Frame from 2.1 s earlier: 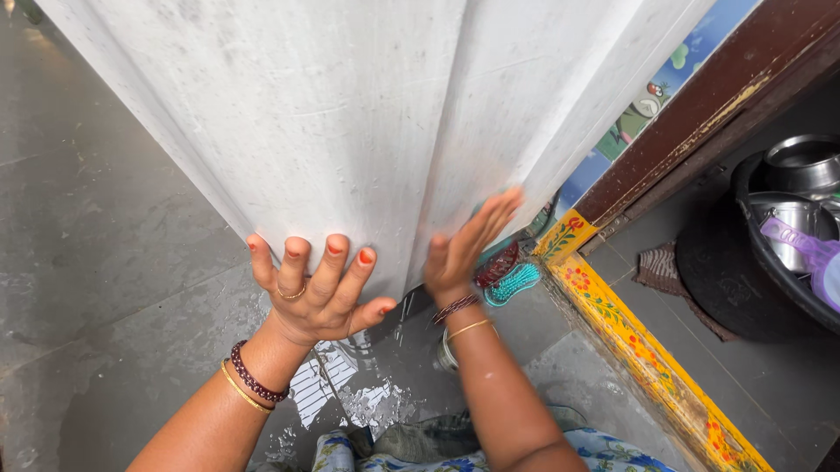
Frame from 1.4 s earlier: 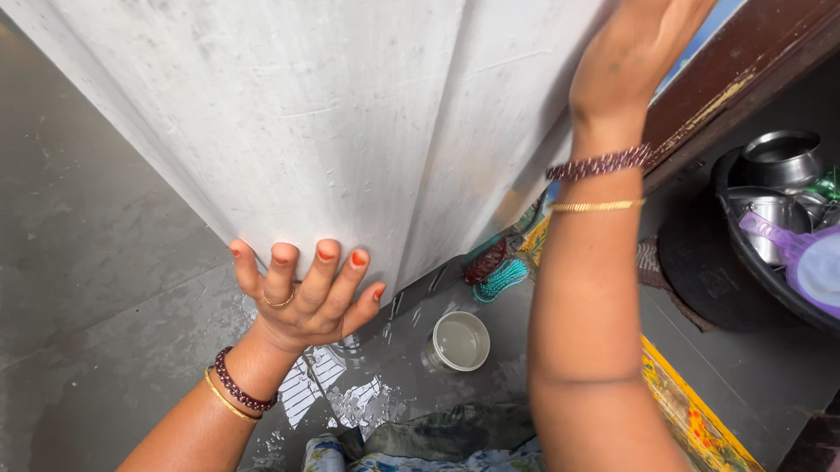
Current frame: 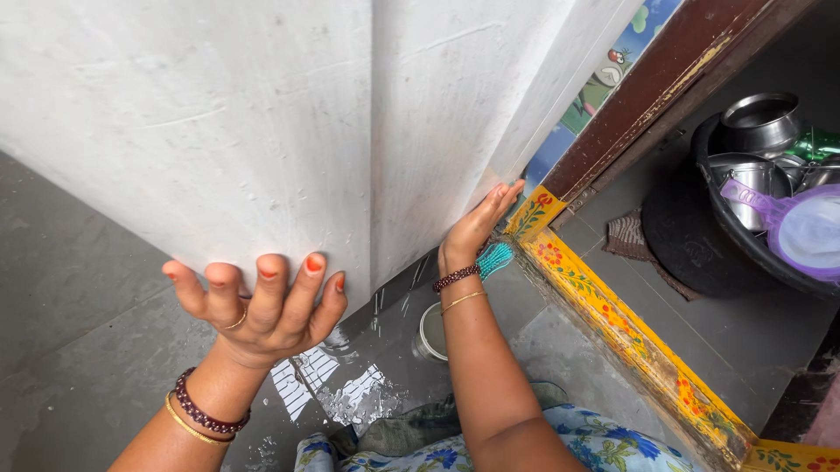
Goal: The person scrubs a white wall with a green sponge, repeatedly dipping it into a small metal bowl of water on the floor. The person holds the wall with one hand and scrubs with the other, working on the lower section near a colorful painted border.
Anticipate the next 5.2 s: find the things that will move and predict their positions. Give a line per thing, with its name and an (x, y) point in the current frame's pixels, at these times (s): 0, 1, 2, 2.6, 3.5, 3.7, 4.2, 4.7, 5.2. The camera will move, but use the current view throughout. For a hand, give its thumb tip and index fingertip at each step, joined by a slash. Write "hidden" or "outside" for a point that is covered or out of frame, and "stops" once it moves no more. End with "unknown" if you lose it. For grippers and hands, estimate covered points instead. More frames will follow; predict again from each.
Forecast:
green scrub sponge: hidden hidden hidden (474, 171) (409, 200) (523, 136) (515, 137) (537, 93) (469, 98)
left hand: (336, 287)/(321, 251) (343, 295)/(322, 253) (355, 292)/(335, 247) (340, 289)/(326, 253) (345, 319)/(326, 260) (346, 316)/(325, 258) (347, 316)/(327, 257) (346, 321)/(328, 257) (351, 324)/(328, 256)
right hand: (508, 185)/(526, 176) (486, 214)/(502, 212) (488, 212)/(524, 185) (389, 258)/(446, 198) (357, 287)/(392, 215) (437, 207)/(510, 143) (437, 212)/(505, 138) (421, 207)/(491, 123) (385, 229)/(451, 125)

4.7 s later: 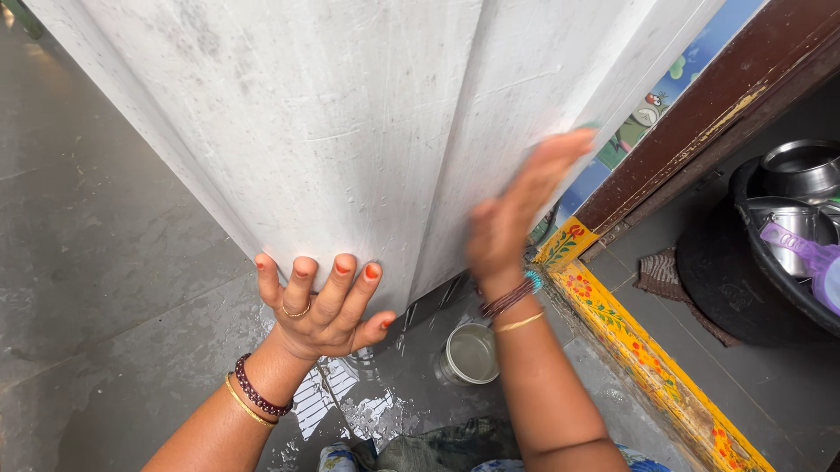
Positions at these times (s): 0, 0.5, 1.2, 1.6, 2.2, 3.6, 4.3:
green scrub sponge: (577, 131) (518, 132) hidden hidden (509, 263) hidden hidden
left hand: (389, 322)/(379, 262) (392, 326)/(379, 261) (393, 323)/(378, 261) (394, 320)/(380, 261) (399, 304)/(380, 252) (388, 283)/(386, 247) (380, 284)/(387, 250)
right hand: (465, 224)/(533, 154) (432, 241)/(500, 154) (539, 91)/outside (524, 94)/outside (544, 193)/(575, 182) (466, 357)/(466, 351) (481, 286)/(484, 293)

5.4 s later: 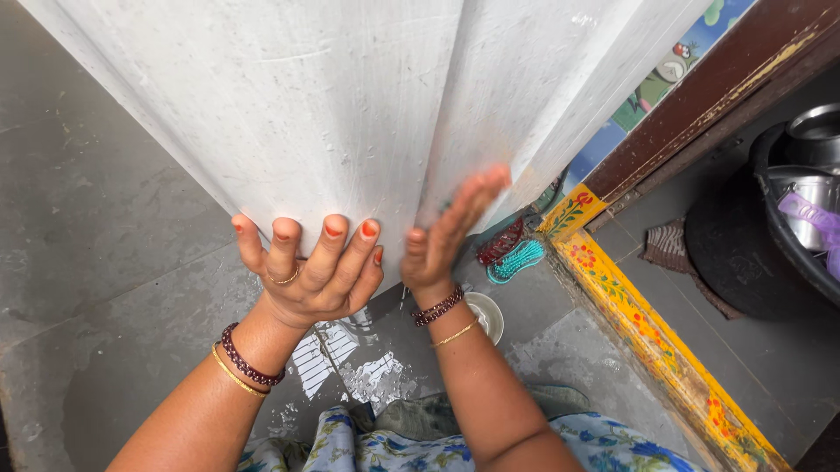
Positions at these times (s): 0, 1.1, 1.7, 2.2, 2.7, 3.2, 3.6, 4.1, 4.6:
green scrub sponge: (453, 207) (485, 250) (546, 189) (605, 126) (509, 223) (502, 227) (519, 210) (476, 237) (485, 232)
right hand: (420, 235)/(485, 184) (501, 248)/(507, 236) (508, 203)/(547, 183) (557, 179)/(588, 144) (534, 199)/(532, 198) (509, 216)/(506, 217) (543, 201)/(544, 189) (465, 235)/(489, 229) (477, 231)/(499, 225)

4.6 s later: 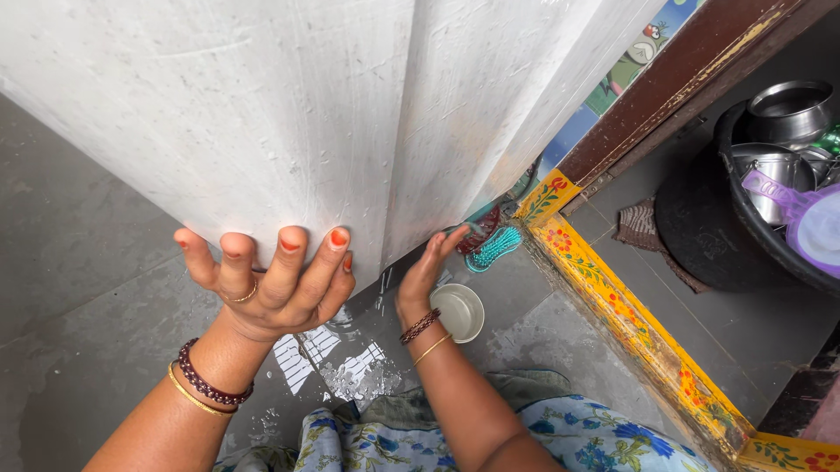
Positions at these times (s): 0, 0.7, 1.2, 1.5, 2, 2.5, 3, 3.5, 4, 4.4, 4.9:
green scrub sponge: (459, 231) hidden hidden hidden (440, 248) (426, 257) (403, 275) (414, 257) (389, 280) (399, 266) (363, 303)
left hand: (339, 261)/(345, 226) (336, 263)/(343, 229) (343, 262)/(348, 223) (343, 262)/(349, 222) (334, 261)/(343, 222) (344, 258)/(347, 222) (332, 258)/(346, 224) (311, 266)/(336, 225) (316, 261)/(338, 222) (310, 264)/(330, 224) (319, 266)/(337, 227)
right hand: (451, 230)/(473, 222) (493, 217)/(489, 206) (469, 234)/(467, 229) (466, 235)/(460, 233) (438, 245)/(441, 234) (419, 265)/(426, 252) (405, 287)/(417, 270) (415, 255)/(424, 251) (384, 282)/(389, 280) (406, 257)/(415, 256) (367, 288)/(380, 283)

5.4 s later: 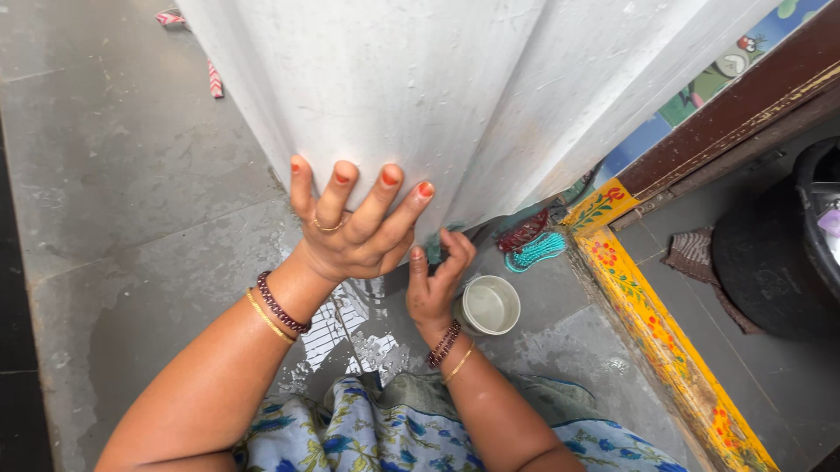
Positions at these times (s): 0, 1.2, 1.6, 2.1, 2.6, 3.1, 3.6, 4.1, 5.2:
green scrub sponge: (436, 248) (558, 169) (511, 214) (626, 72) (575, 125) (458, 244) (514, 102) (465, 188) (316, 82)
left hand: (400, 216)/(429, 185) (410, 213)/(433, 185) (411, 211)/(433, 184) (410, 214)/(437, 185) (412, 215)/(438, 184) (410, 217)/(432, 187) (418, 275)/(409, 216) (408, 307)/(379, 210) (223, 264)/(149, 148)
right hand: (424, 245)/(451, 227) (479, 205)/(542, 162) (448, 234)/(498, 202) (501, 174)/(573, 113) (471, 205)/(537, 144) (401, 278)/(439, 242) (428, 195)/(473, 146) (392, 233)/(418, 194) (353, 174)/(314, 127)

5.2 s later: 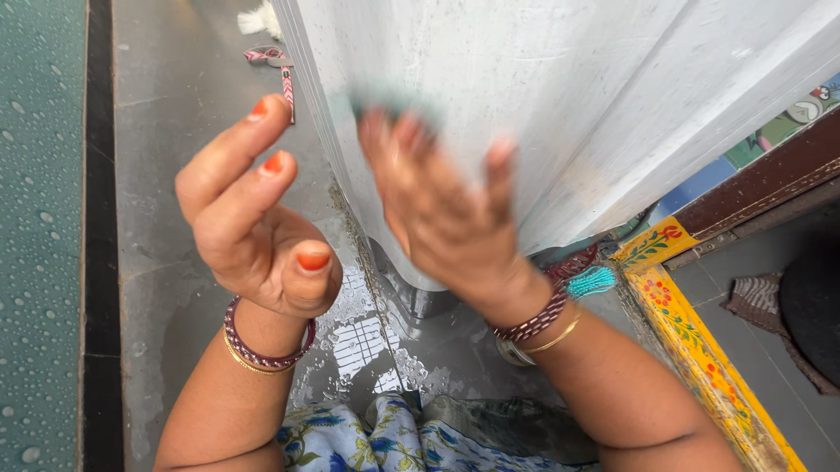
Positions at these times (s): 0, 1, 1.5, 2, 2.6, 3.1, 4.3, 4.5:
green scrub sponge: (391, 115) (506, 310) (527, 345) hidden hidden (748, 14) hidden hidden
left hand: (329, 253)/(286, 164) (465, 223)/(496, 197) (478, 228)/(500, 198) (476, 229)/(500, 201) (478, 224)/(497, 196) (478, 227)/(497, 202) (470, 221)/(493, 195) (470, 222)/(493, 195)
right hand: (416, 193)/(388, 152) (522, 350)/(523, 345) (535, 343)/(536, 340) (523, 338)/(523, 335) (534, 316)/(539, 314) (664, 102)/(751, 25) (605, 202)/(628, 204) (743, 74)/(804, 57)

